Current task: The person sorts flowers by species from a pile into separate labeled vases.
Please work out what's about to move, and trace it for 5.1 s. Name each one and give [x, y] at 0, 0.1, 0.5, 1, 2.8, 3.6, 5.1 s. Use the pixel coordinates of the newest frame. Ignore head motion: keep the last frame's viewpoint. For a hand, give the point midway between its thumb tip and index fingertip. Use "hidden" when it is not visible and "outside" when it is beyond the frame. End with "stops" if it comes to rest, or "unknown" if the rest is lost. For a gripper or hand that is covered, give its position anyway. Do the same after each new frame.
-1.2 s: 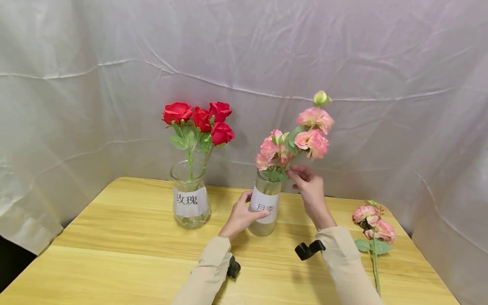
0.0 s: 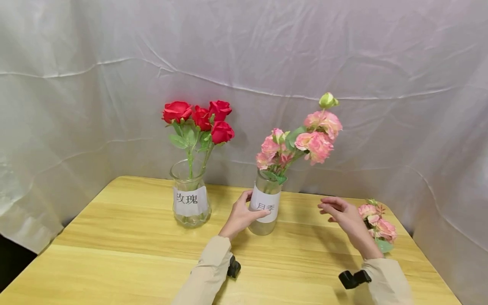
pink rose stem with bud and reddish sprig: [380, 233] [380, 233] [380, 233] [380, 233] hidden [372, 213] [388, 174]
right hand: [322, 201] [330, 205] [351, 216] [370, 229] unknown

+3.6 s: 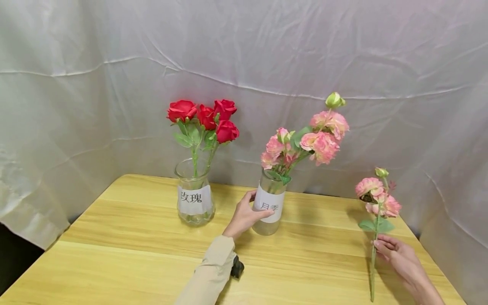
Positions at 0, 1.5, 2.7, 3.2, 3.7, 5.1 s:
pink rose stem with bud and reddish sprig: [378, 215] [397, 176] [399, 153] [394, 153] [387, 151] [331, 151]
right hand: [374, 240] [370, 204] [348, 171] [337, 165] [329, 162] [295, 171]

